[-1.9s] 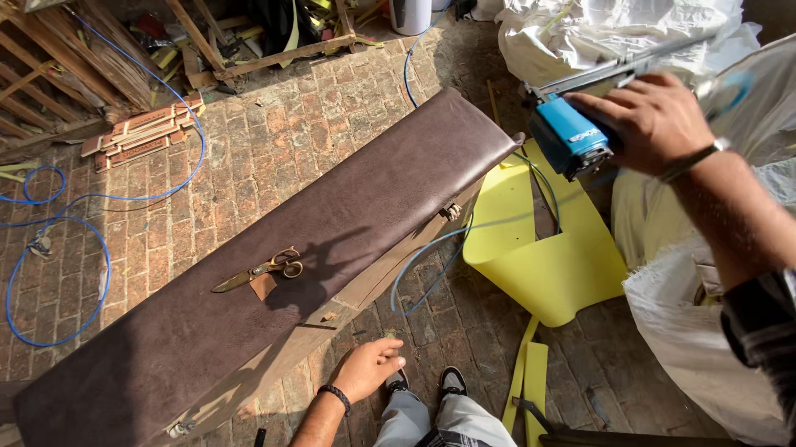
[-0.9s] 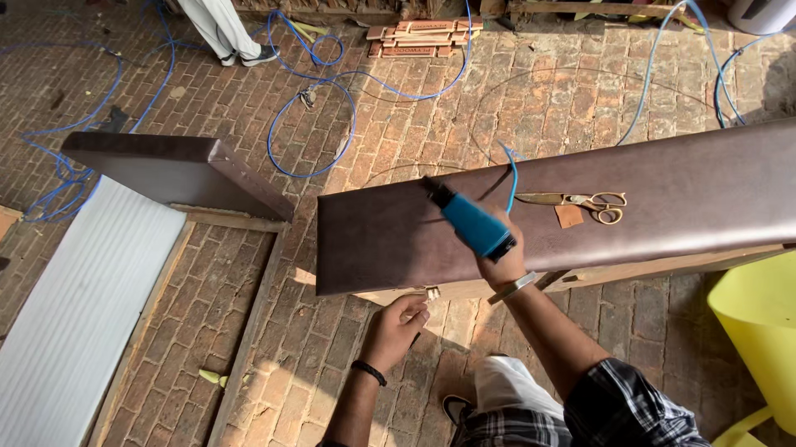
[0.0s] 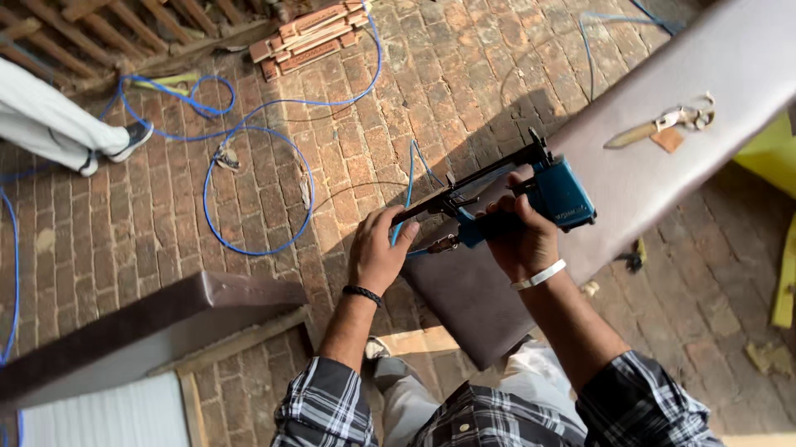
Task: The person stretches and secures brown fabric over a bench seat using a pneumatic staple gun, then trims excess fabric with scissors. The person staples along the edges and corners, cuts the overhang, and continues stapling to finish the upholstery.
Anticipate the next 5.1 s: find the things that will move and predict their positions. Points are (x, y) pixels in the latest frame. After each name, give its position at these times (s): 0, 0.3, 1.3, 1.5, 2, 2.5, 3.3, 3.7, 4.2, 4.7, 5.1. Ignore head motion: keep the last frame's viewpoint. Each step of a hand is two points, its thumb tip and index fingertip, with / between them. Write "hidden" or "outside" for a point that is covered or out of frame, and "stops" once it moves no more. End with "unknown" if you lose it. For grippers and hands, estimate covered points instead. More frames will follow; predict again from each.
blue pneumatic staple gun: (522, 199) (492, 210) (316, 41) (327, 31) outside outside outside outside outside outside outside
blue air hose: (407, 199) (354, 185) (226, 96) (239, 79) (276, 2) outside outside outside outside stops
left hand: (414, 227)/(397, 208) (396, 216)/(392, 209) (242, 50)/(242, 65) (258, 28)/(256, 44) outside outside outside outside outside outside outside
right hand: (517, 200)/(508, 179) (495, 205)/(487, 192) (316, 39)/(321, 33) (328, 23)/(334, 19) outside outside outside outside outside outside outside

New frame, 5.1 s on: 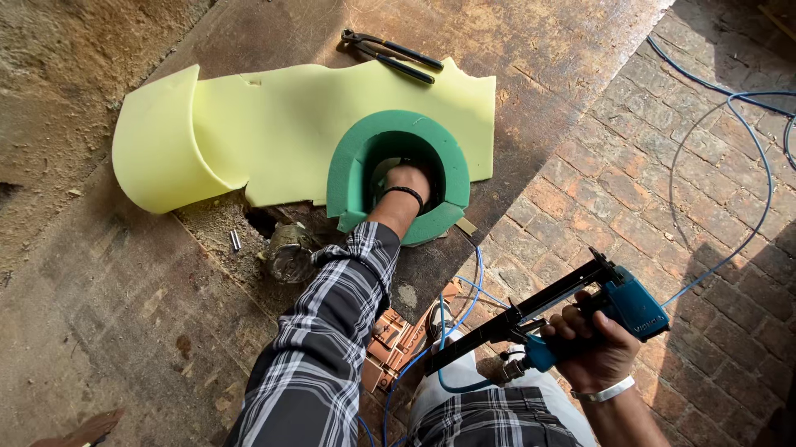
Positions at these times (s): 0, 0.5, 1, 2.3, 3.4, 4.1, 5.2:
blue pneumatic staple gun: (587, 317) (585, 309) (603, 315) (739, 360) outside outside outside
blue air hose: (448, 387) (448, 382) (459, 387) (531, 391) outside outside outside
strip of staples: hidden (390, 173) (496, 236) hidden hidden hidden hidden
left hand: (420, 178)/(419, 179) (392, 174)/(391, 165) (492, 239)/(485, 226) (585, 321)/(601, 325) outside outside outside
right hand: (600, 314)/(580, 297) (601, 309)/(579, 290) (614, 317)/(593, 296) (764, 378)/(745, 349) outside outside outside

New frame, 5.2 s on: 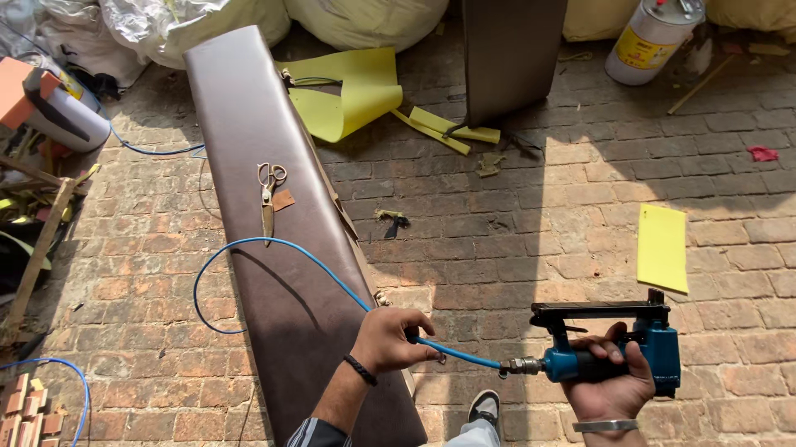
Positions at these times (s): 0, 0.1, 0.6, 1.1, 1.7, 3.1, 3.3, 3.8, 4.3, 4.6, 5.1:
blue pneumatic staple gun: (616, 345) (615, 297) (561, 53) (424, 57) (364, 63) (310, 69) (318, 69) (347, 82) (327, 89) (331, 99) (335, 110)
blue air hose: (317, 263) (336, 239) (385, 144) (301, 127) (244, 96) (349, 67) (350, 78) (276, 105) (274, 108) (270, 120) (264, 135)
left hand: (438, 354)/(429, 333) (454, 320)/(443, 301) (485, 120)/(475, 120) (365, 75)/(364, 85) (296, 78)/(275, 79) (276, 46)/(257, 51) (276, 44)/(256, 48) (303, 95)/(283, 75) (306, 95)/(285, 78) (300, 82)/(283, 73) (297, 81)/(277, 68)
right hand: (629, 341)/(617, 325) (631, 288)/(618, 277) (565, 39)/(553, 44) (425, 46)/(418, 56) (362, 58)/(357, 68) (310, 65)/(309, 66) (320, 65)/(327, 66) (346, 79)/(346, 80) (325, 83)/(335, 86) (329, 95)/(336, 96) (331, 107)/(328, 111)

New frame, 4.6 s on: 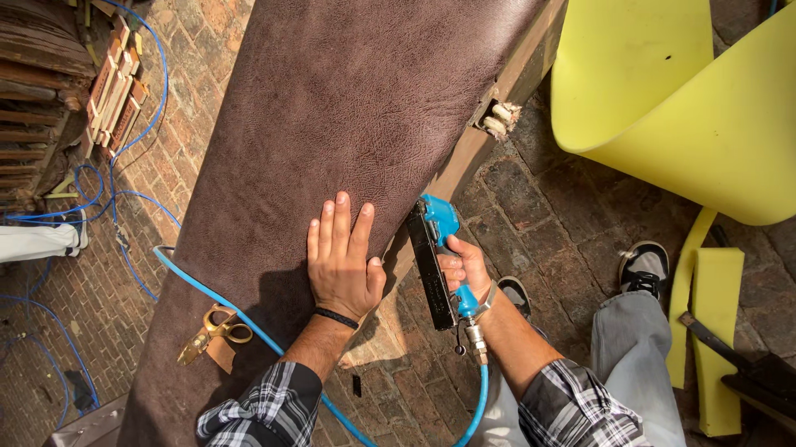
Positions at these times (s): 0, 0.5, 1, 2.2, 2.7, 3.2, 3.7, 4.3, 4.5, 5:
blue pneumatic staple gun: (439, 258) (424, 276) (422, 301) (491, 271) outside outside outside outside outside (305, 105)
blue air hose: (243, 317) (237, 303) (234, 292) (189, 362) (182, 141) outside outside outside outside (214, 73)
brass-handled scissors: (213, 333) (213, 333) (213, 333) (218, 321) (327, 275) (365, 178) (338, 89) (341, 18) outside (373, 5)
left hand: (372, 257)/(363, 203) (370, 251)/(356, 193) (382, 264)/(364, 204) (229, 349)/(225, 339) (337, 282)/(350, 261) (374, 177)/(381, 164) (335, 61)/(358, 83) (324, 13)/(341, 9) (313, 14)/(332, 6) (359, 16)/(366, 10)
right hand: (452, 236)/(454, 260) (432, 254)/(415, 266) (429, 279)/(414, 291) (509, 262)/(488, 234) outside outside outside outside outside (317, 98)/(318, 113)

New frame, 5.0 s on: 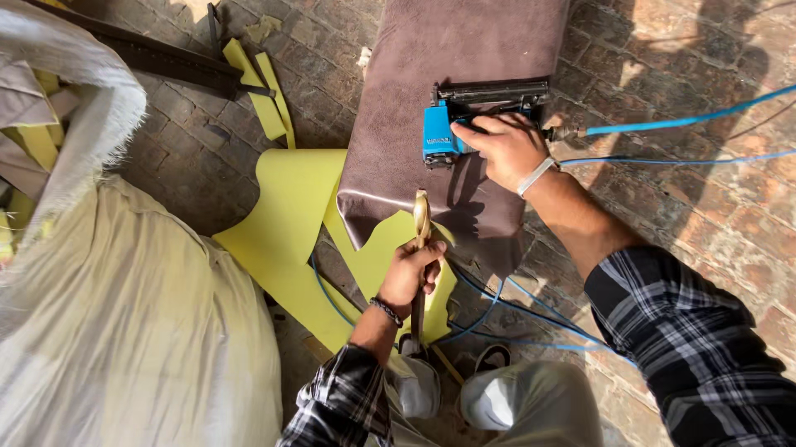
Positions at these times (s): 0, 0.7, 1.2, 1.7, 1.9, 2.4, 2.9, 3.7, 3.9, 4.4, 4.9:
blue pneumatic staple gun: (479, 124) (458, 183) (467, 172) stops
blue air hose: (696, 119) (694, 42) (739, 7) stops
brass-handled scissors: (420, 255) (443, 325) (444, 329) (462, 348) (480, 370) (506, 364) (579, 333) (492, 313) (465, 303) (438, 298) (403, 297)
brown leather-look fabric cover: (454, 112) (454, 112) (454, 112) (454, 112) (454, 112) (454, 112) (436, 121) (472, 109) (470, 107) (495, 100) (499, 98)
left hand: (439, 244)/(437, 253) (453, 279)/(455, 285) (453, 282)/(455, 288) (486, 304)/(489, 296) (492, 311)/(498, 300) (518, 334)/(519, 322) (493, 281)/(494, 270) (503, 288)/(500, 274) (498, 292)/(496, 273) (416, 252)/(411, 261) (423, 258)/(409, 271)
right hand: (486, 149)/(456, 121) (467, 188)/(454, 170) (493, 254)/(521, 225) (526, 307)/(530, 296) (530, 332)/(526, 326) (534, 331)/(549, 322) (601, 332)/(620, 321) (526, 291)/(558, 289) (510, 283)/(535, 283) (489, 281)/(516, 282) (454, 279)/(480, 276)

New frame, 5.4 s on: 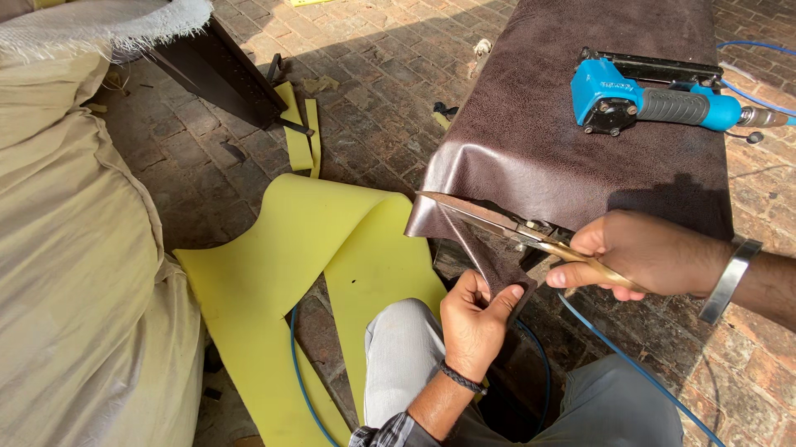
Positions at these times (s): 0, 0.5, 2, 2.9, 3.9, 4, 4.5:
brass-handled scissors: (535, 236) (525, 230) (475, 236) (604, 242) (548, 281) (507, 315) (414, 253)
brown leather-look fabric cover: (591, 143) (605, 146) (586, 143) (599, 127) (595, 124) (597, 130) (586, 135)
brown fabric offcut strip: (485, 255) (482, 265) (434, 284) hidden hidden hidden hidden
left hand: (522, 287)/(500, 298) (523, 319)/(495, 327) (408, 218)/(401, 237) (455, 176)/(444, 173) (442, 194)/(442, 202) (443, 192)/(440, 198) (441, 200)/(436, 209)
right hand: (541, 277)/(585, 290) (529, 278)/(589, 282) (495, 285)/(534, 286) (629, 284)/(656, 293) (566, 319)/(576, 349) (550, 353)/(533, 387) (451, 280)/(394, 316)

